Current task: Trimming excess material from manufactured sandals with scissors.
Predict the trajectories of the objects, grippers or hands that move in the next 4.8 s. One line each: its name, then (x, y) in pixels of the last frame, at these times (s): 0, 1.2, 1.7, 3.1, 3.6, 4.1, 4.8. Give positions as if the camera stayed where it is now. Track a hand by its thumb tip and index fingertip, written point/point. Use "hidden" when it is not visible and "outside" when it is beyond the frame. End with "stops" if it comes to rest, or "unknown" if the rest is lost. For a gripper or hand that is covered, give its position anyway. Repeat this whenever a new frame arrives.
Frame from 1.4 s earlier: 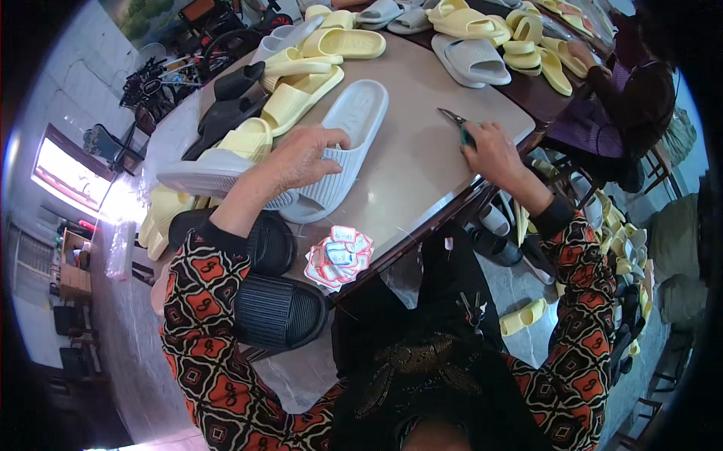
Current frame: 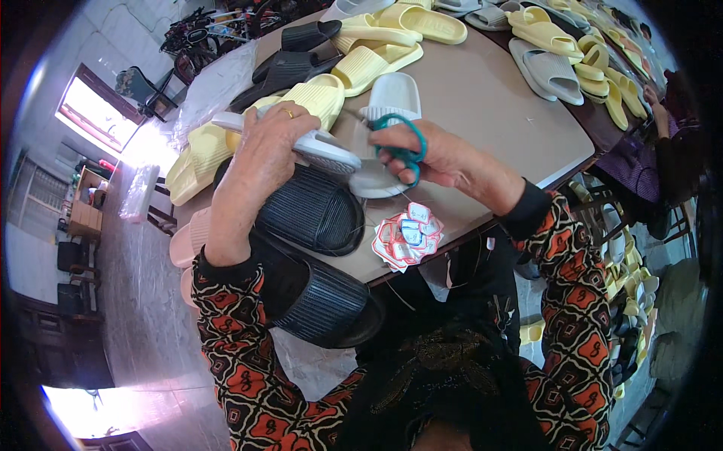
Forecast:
teal-handled scissors: (392, 138) (518, 133) stops
pale grey slide sandal: (303, 141) (354, 101) (351, 127) (313, 93) (286, 132) (276, 126) (383, 185)
pale grey slide sandal: (390, 118) (390, 118) (390, 118) (390, 118) (390, 118) (550, 27) (478, 74)
red-bordered white sticker: hidden (422, 156) (410, 163) (427, 260) hidden hidden hidden
left hand: (291, 153)/(313, 126) (310, 70)/(307, 59) (311, 75)/(310, 57) (224, 59)/(234, 50) (220, 79)/(245, 66) (225, 77)/(254, 61) (378, 89)/(412, 103)
right hand: (374, 135)/(380, 150) (440, 146)/(442, 136) (423, 151)/(424, 145) (441, 234)/(443, 226) (417, 134)/(424, 99) (503, 73)/(501, 61) (457, 142)/(441, 74)

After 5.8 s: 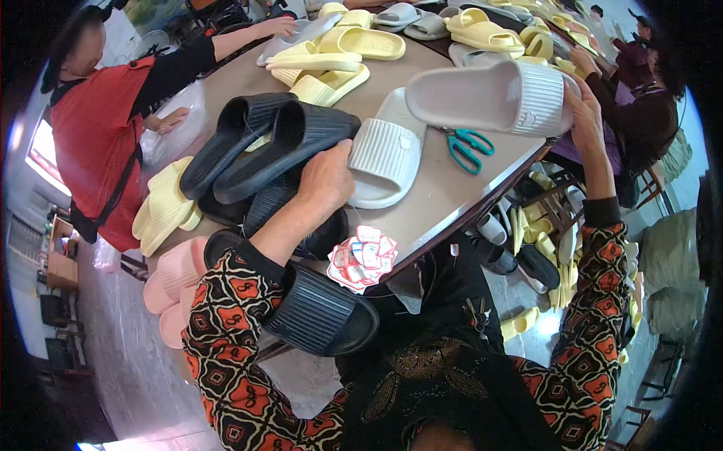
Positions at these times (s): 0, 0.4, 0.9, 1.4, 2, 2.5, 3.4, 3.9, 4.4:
teal-handled scissors: (463, 144) (463, 144) (463, 144) (493, 140) (503, 130) stops
pale grey slide sandal: (491, 99) (476, 108) (426, 118) (425, 47) (446, 62) (453, 67) (448, 69) (435, 82) (434, 22)
pale grey slide sandal: (387, 152) (379, 162) (371, 170) (395, 118) (407, 130) (411, 137) (409, 136) (403, 148) (418, 78)
red-bordered white sticker: hidden hidden hidden (462, 77) (478, 94) (490, 107) hidden hidden hidden
left hand: (348, 168)/(349, 151) (339, 149)/(351, 131) (330, 154)/(341, 138) (341, 150)/(359, 144) (344, 157)/(370, 163) (353, 165)/(373, 172) (336, 153)/(361, 161) (357, 166)/(369, 132) (346, 112)/(346, 101)
right hand: (563, 82)/(557, 71) (526, 71)/(516, 64) (461, 84)/(465, 80) (497, 154)/(501, 133) (484, 98)/(496, 93) (498, 111)/(507, 102) (459, 230)/(459, 225) (412, 227)/(415, 205) (482, 66)/(465, 64)

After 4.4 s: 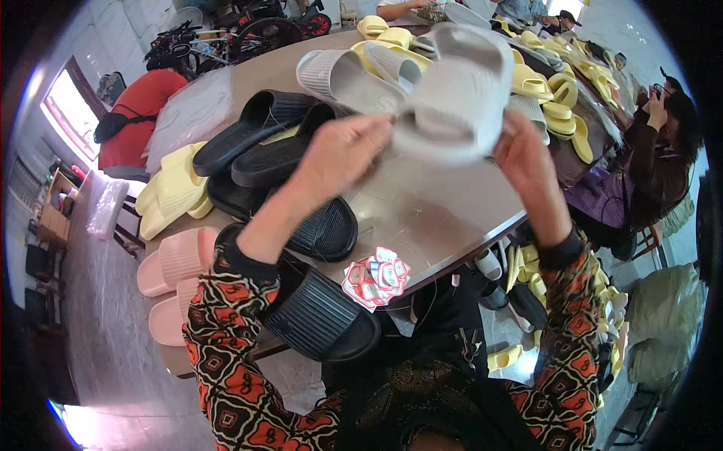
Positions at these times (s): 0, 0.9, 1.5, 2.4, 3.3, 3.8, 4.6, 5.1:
teal-handled scissors: (510, 170) (506, 169) (501, 217) (456, 202) (454, 210) stops
pale grey slide sandal: (469, 62) (470, 105) stops
pale grey slide sandal: (448, 113) (465, 141) stops
black slide sandal: (282, 152) (282, 152) (325, 188) (329, 198) (331, 146) (344, 158) (320, 154) (357, 154)
red-bordered white sticker: hidden hidden hidden hidden (321, 232) (341, 236) (331, 220) (339, 246)
left hand: (378, 132)/(378, 121) (296, 88)/(295, 85) (335, 117)/(333, 113) (225, 74)/(223, 56) (351, 172)/(368, 154) (359, 174)/(376, 158) (321, 116)/(351, 116) (334, 129)/(376, 145)
right hand: (505, 110)/(490, 105) (516, 177)/(520, 169) (539, 193)/(469, 205) (454, 211)/(463, 183) (374, 212)/(377, 193) (354, 233)/(357, 222) (386, 246)/(387, 241) (351, 236)/(349, 231)

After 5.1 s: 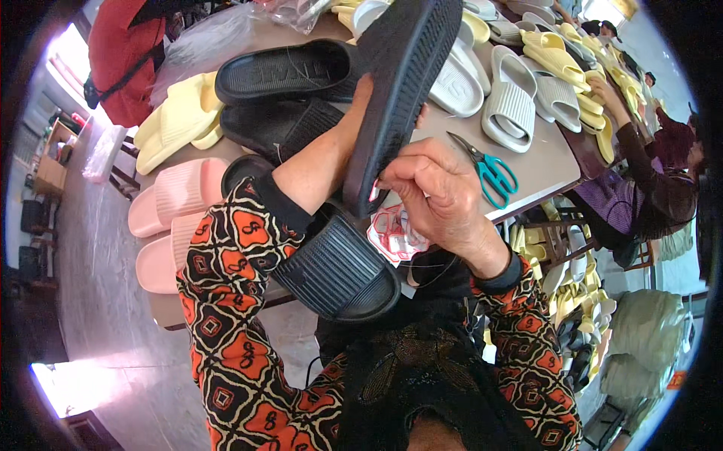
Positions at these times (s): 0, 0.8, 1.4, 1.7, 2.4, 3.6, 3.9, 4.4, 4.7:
black slide sandal: (401, 96) (398, 99) (410, 103) (416, 104) (483, 127) (528, 133) (491, 141) (496, 134) (497, 145)
black slide sandal: (288, 72) (288, 72) (288, 72) (288, 72) (288, 72) (399, 49) (409, 30) (423, 19) (418, 31)
red-bordered white sticker: (375, 189) (389, 180) (373, 202) hidden hidden hidden hidden hidden hidden
left hand: (376, 66)/(421, 91) (374, 60)/(418, 81) (405, 81)/(427, 100) (400, 75)/(426, 94) (444, 81)/(448, 62) (352, 17)/(337, 7) (380, 42)/(366, 41) (403, 65)/(393, 36) outside/(386, 19)
right hand: (388, 181)/(391, 174) (402, 189)/(411, 175) (391, 193)/(393, 186) (405, 194)/(406, 191) (553, 159)/(592, 133) (584, 209)/(594, 191) (567, 203)/(577, 189) (562, 210)/(581, 201) (571, 207)/(583, 194)

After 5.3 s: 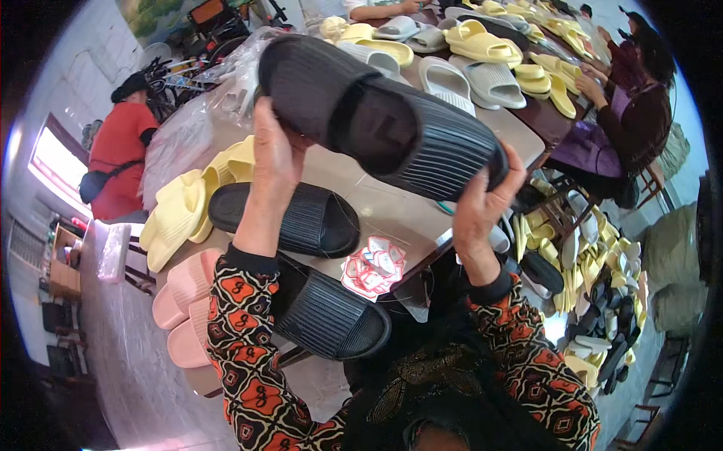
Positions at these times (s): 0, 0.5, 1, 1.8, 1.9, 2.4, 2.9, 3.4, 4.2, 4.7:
teal-handled scissors: (447, 207) (432, 182) (437, 184) (447, 180) (449, 179) (455, 177) (441, 181) (448, 186) stops
black slide sandal: (424, 138) (215, 150) (305, 163) (400, 239) (404, 237) (376, 201) (310, 115) (345, 121) (346, 113) (332, 127)
black slide sandal: (322, 92) (268, 115) (362, 127) (407, 155) (411, 156) (394, 132) (363, 103) (415, 127) (396, 123) (384, 127)
left hand: (263, 94)/(291, 83) (254, 117)/(277, 98) (290, 153)/(303, 141) (408, 224)/(390, 140) (395, 250)/(401, 162) (363, 194)/(362, 141) (296, 124)/(356, 121) (332, 138)/(391, 145) (325, 122)/(392, 147) (337, 138)/(376, 153)
right hand: (480, 161)/(504, 144) (438, 179)/(443, 160) (446, 198)/(451, 177) (435, 189)/(437, 178) (437, 190)/(440, 179) (453, 177)/(454, 166) (439, 187)/(444, 173) (401, 159)/(413, 147) (411, 150)/(405, 139) (393, 146)/(391, 141)

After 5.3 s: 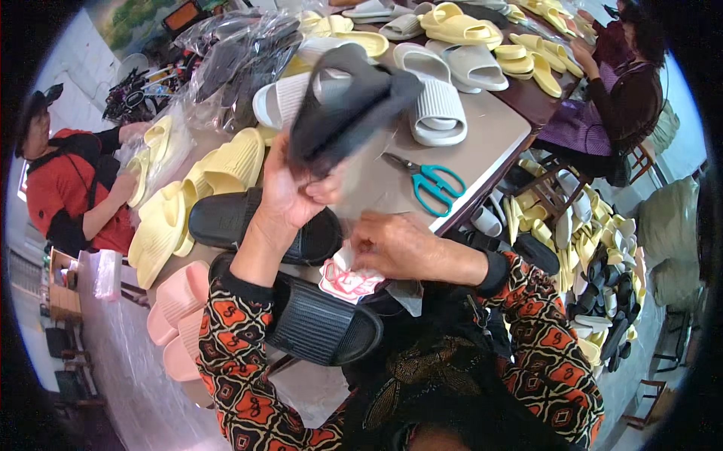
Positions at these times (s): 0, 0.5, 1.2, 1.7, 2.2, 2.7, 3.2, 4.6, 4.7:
teal-handled scissors: (429, 183) (429, 183) (429, 183) (429, 183) (429, 183) (429, 183) (419, 182) (441, 171) (434, 175)
pale grey slide sandal: (424, 68) (424, 68) (424, 68) (434, 30) (457, 26) (451, 30) stops
pale grey slide sandal: (438, 112) (438, 112) (438, 112) (449, 41) (475, 34) (473, 41) stops
black slide sandal: (333, 101) (378, 160) (390, 26) stops
black slide sandal: (367, 118) (399, 103) (368, 26) stops
white slide sandal: (285, 101) (285, 101) (285, 101) (285, 101) (285, 101) (330, 95) (349, 181) (316, 162) (334, 156)
red-bordered white sticker: (330, 206) (316, 248) (316, 248) (316, 248) (316, 248) (316, 248) (316, 248) hidden hidden
left hand: (289, 130)/(329, 137) (342, 150)/(353, 157) (338, 165)/(341, 177) (337, 192)/(334, 191) (352, 203)/(348, 197) (337, 166)/(319, 151) (324, 181)/(313, 152) (287, 139)/(277, 116) (292, 136)/(281, 113)
right hand: (362, 263)/(363, 251) (396, 191)/(390, 169) (421, 103)/(421, 65) (460, 68)/(451, 41) (480, 56)/(478, 43) (409, 103)/(406, 113) (428, 193)/(422, 167) (449, 179)/(444, 155) (446, 181)/(439, 152)

